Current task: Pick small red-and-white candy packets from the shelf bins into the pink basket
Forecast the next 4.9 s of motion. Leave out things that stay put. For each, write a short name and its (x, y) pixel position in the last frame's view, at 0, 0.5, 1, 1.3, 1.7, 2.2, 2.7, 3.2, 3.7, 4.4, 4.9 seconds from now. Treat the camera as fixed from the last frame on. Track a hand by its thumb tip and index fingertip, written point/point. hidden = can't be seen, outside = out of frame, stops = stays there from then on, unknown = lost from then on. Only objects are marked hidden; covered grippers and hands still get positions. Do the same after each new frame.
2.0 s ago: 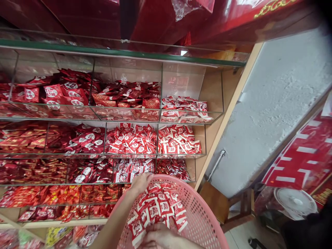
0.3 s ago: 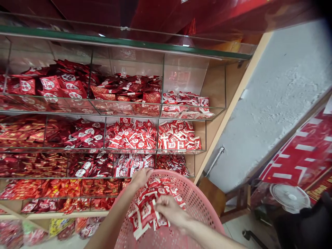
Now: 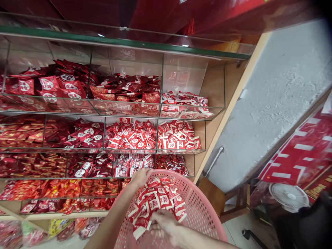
red-and-white candy packet: (144, 221) (139, 227) (139, 227) hidden hidden hidden hidden hidden hidden hidden hidden
red-and-white candy packet: hidden hidden hidden hidden (179, 140) (181, 138) (154, 203) (157, 204) (157, 202) hidden hidden
right hand: (150, 217)/(153, 215) (143, 219)/(146, 213) (143, 210)/(147, 217) (160, 176)/(160, 181) (178, 141)/(177, 141) (181, 139)/(182, 141) (161, 195)/(164, 197) (160, 196)/(163, 196) (155, 194)/(160, 192) (182, 143)/(186, 139) (178, 143)/(183, 138)

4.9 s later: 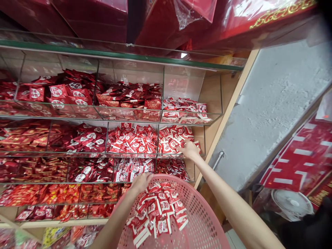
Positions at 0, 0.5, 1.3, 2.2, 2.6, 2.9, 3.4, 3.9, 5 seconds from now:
pink plastic basket: (170, 217) (170, 217) (169, 225) (169, 223) (169, 223) (170, 224) (169, 224) (170, 222) (167, 220)
red-and-white candy packet: hidden (184, 144) (159, 241) (153, 229) (151, 231) (151, 230) (151, 237) (149, 232) hidden
right hand: (178, 148)/(183, 143) (183, 145)/(186, 141) (159, 245)/(159, 236) (158, 233)/(163, 227) (158, 229)/(163, 227) (159, 231)/(164, 225) (153, 247)/outside (149, 246)/(149, 247) (159, 245)/(157, 245)

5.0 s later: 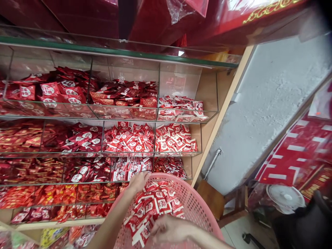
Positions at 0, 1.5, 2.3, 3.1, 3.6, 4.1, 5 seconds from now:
red-and-white candy packet: hidden (166, 202) (169, 229) (169, 226) stops
right hand: (157, 241)/(154, 241) (171, 195)/(173, 200) (177, 234)/(176, 228) (175, 237)/(176, 229) outside/(169, 240) (176, 213)/(173, 216) (178, 140)/(177, 142)

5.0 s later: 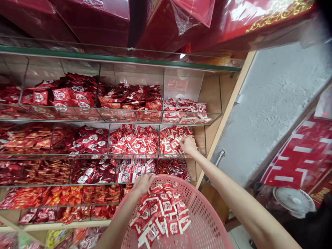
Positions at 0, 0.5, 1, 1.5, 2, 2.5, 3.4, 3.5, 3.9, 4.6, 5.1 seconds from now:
pink plastic basket: (173, 218) (173, 223) (173, 226) (172, 226) (173, 228) (173, 225) (173, 221) (173, 221) (173, 222) stops
red-and-white candy packet: (179, 141) (182, 163) (176, 229) (173, 225) (174, 226) (173, 223) hidden hidden hidden hidden hidden
red-and-white candy packet: hidden hidden hidden hidden hidden hidden (168, 148) (168, 147) (174, 142) (181, 220) (172, 215)
right hand: (181, 142)/(180, 143) (190, 161)/(189, 164) (183, 226)/(184, 227) (180, 228)/(180, 227) outside outside/(169, 245) (165, 148)/(170, 146) (165, 148)/(170, 145) (172, 143)/(174, 141) (181, 215)/(184, 215) (176, 210)/(180, 208)

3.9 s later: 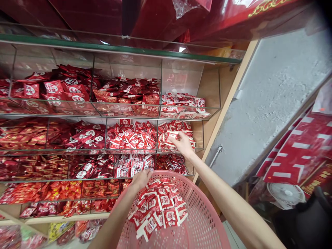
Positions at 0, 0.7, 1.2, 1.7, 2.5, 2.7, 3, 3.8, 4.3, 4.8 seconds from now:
red-and-white candy packet: (172, 138) (177, 212) (170, 208) (174, 206) hidden hidden hidden hidden hidden hidden
red-and-white candy packet: hidden hidden hidden hidden (173, 139) (179, 135) (176, 162) (172, 211) (172, 211) hidden
right hand: (170, 138)/(171, 137) (178, 207)/(181, 208) (173, 202)/(177, 201) (175, 198)/(181, 202) (173, 142)/(173, 143) (180, 134)/(180, 137) (183, 160)/(184, 164) (179, 212)/(181, 209) (181, 218)/(183, 215) (184, 143)/(183, 142)

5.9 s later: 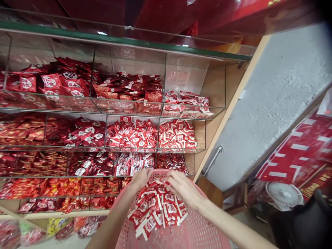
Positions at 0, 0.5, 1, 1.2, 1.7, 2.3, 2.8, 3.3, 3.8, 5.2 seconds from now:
red-and-white candy packet: hidden hidden hidden hidden hidden (189, 138) (194, 140) (171, 197) (167, 197) (167, 197)
right hand: (170, 184)/(165, 182) (166, 190)/(163, 190) (166, 191)/(161, 187) (171, 172)/(166, 167) (187, 139)/(191, 135) (187, 139)/(192, 134) (190, 142)/(195, 137) (174, 206)/(172, 199) (170, 206)/(168, 199) (169, 203)/(167, 191)

